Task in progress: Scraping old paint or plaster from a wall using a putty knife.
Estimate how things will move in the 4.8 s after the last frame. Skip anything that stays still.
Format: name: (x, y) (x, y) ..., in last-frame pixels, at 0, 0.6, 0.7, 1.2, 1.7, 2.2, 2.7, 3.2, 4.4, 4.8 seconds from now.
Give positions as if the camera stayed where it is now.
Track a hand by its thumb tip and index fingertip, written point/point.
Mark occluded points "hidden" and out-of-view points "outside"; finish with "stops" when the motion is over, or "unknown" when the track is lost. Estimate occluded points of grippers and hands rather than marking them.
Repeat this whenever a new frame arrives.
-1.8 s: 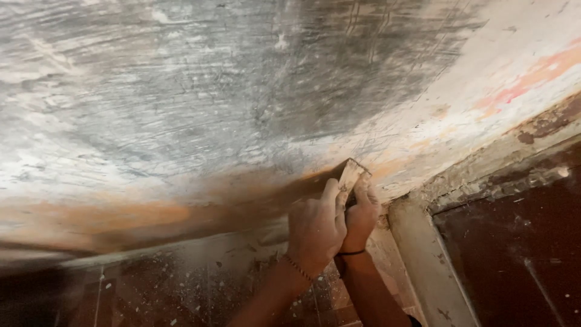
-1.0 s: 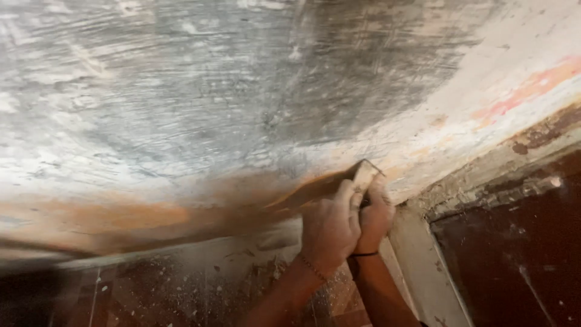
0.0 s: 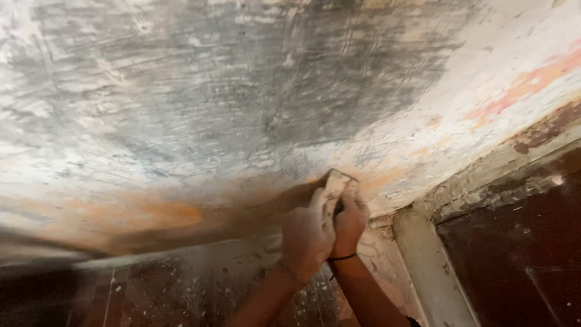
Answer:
putty knife with wooden handle: (335, 189) (358, 184) (338, 189) (341, 189) (348, 189) (355, 188) (338, 195) (335, 198) (379, 190) (378, 189)
left hand: (331, 201)/(324, 188) (354, 195)/(352, 193) (340, 198)/(340, 192) (339, 200)/(336, 198) (341, 202)/(339, 193) (348, 206)/(341, 189) (336, 206)/(336, 197) (333, 210)/(325, 198) (380, 198)/(377, 190) (383, 202)/(383, 196)
right hand: (355, 183)/(339, 188) (365, 188)/(348, 194) (352, 189)/(339, 199) (357, 188)/(343, 194) (365, 185)/(349, 190) (355, 190)/(346, 198) (350, 192)/(336, 197) (345, 190)/(335, 198) (396, 172)/(396, 195) (393, 171)/(395, 190)

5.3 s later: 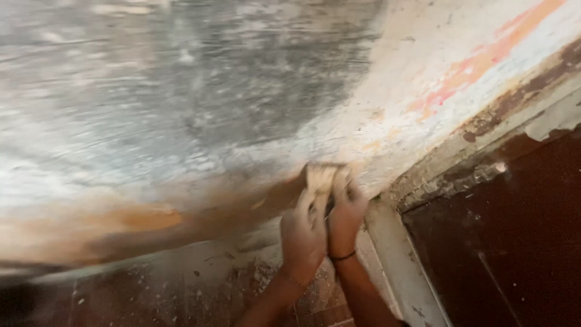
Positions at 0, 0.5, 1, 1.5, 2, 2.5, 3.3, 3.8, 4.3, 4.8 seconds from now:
putty knife with wooden handle: (322, 185) (289, 244) (258, 300) stops
folded piece of sandpaper: hidden hidden (254, 245) (250, 239) (160, 176) (100, 169) (111, 176) (28, 188) (64, 184) (95, 171)
small piece of sandpaper: hidden hidden (275, 247) (273, 240) (343, 144) (304, 151) (303, 164) (275, 171) (318, 162) (281, 164)
left hand: (321, 194)/(321, 193) (242, 244)/(246, 244) (263, 247)/(255, 244) (262, 240)/(268, 230) (183, 202)/(189, 204) (140, 162)/(124, 171) (151, 174)/(141, 178) (100, 210)/(73, 195) (130, 210)/(114, 199) (147, 188)/(132, 173)
right hand: (340, 175)/(329, 181) (257, 283)/(258, 275) (260, 247)/(257, 236) (260, 263)/(261, 256) (323, 144)/(329, 149) (288, 152)/(293, 169) (302, 166)/(297, 176) (272, 178)/(280, 176) (308, 173)/(311, 161) (257, 206)/(282, 165)

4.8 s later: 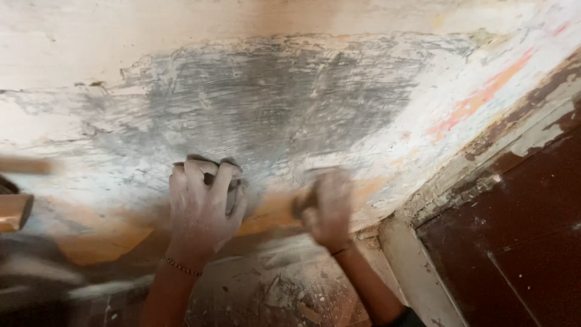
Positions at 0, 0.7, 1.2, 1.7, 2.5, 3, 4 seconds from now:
folded piece of sandpaper: (209, 169) (208, 168) (209, 169) (207, 172) (206, 177) (207, 180) (207, 181)
small piece of sandpaper: (324, 174) (327, 179) (330, 179) (345, 163) (337, 167) (368, 95) (347, 101)
left hand: (240, 184)/(234, 172) (243, 192)/(233, 175) (244, 190)/(234, 174) (244, 192)/(233, 177) (239, 200)/(230, 185) (238, 209)/(229, 192) (241, 215)/(236, 193)
right hand: (304, 207)/(325, 174) (300, 216)/(322, 183) (304, 212)/(328, 182) (313, 198)/(340, 169) (277, 231)/(301, 186) (327, 157)/(372, 103) (334, 152)/(385, 97)

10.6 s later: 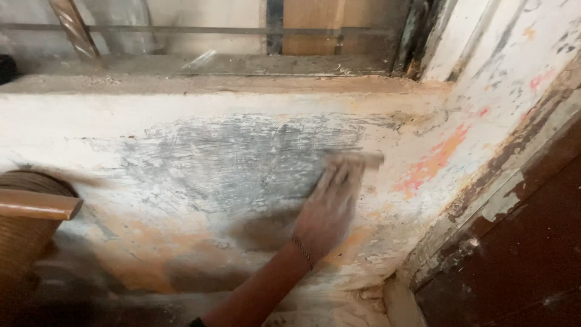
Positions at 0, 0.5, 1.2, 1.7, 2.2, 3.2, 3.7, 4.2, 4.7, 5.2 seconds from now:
putty knife with wooden handle: hidden hidden (327, 253) (327, 210) (334, 207) (335, 197) (334, 204) (337, 204) (338, 203) (344, 201)
folded piece of sandpaper: (354, 161) (359, 175) (265, 225) hidden hidden hidden hidden hidden hidden hidden
left hand: (348, 194)/(356, 164) (353, 208)/(363, 178) (278, 249)/(277, 228) (313, 239)/(323, 238) (336, 218)/(329, 213) (328, 189)/(326, 199) (327, 196)/(320, 208) (332, 193)/(329, 202) (334, 191)/(331, 200) (337, 194)/(329, 211)

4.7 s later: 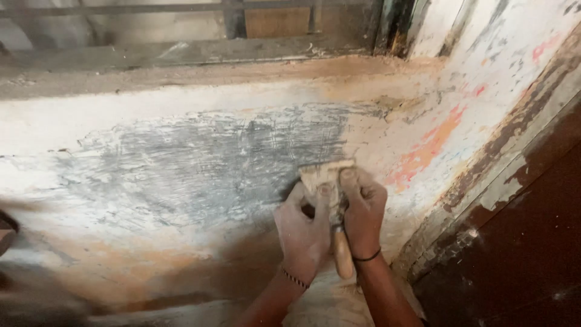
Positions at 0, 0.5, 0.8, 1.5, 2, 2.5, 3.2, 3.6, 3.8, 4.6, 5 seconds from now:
putty knife with wooden handle: (331, 193) (338, 190) (327, 210) (357, 197) (355, 189) (366, 196) (367, 192) (364, 188) (364, 184) (391, 142) (386, 145)
left hand: (325, 179)/(323, 190) (329, 182)/(322, 203) (320, 208)/(315, 209) (346, 203)/(343, 216) (346, 190)/(337, 207) (329, 200)/(331, 197) (350, 182)/(345, 206) (348, 178)/(345, 204) (350, 171)/(348, 197) (237, 188)/(212, 161) (239, 203)/(209, 163)
right hand: (349, 167)/(339, 186) (353, 165)/(352, 193) (343, 202)/(332, 202) (362, 188)/(353, 184) (362, 179)/(356, 183) (367, 182)/(362, 182) (367, 179)/(363, 178) (366, 174)/(363, 176) (368, 171)/(364, 178) (374, 147)/(393, 164) (367, 144)/(383, 152)

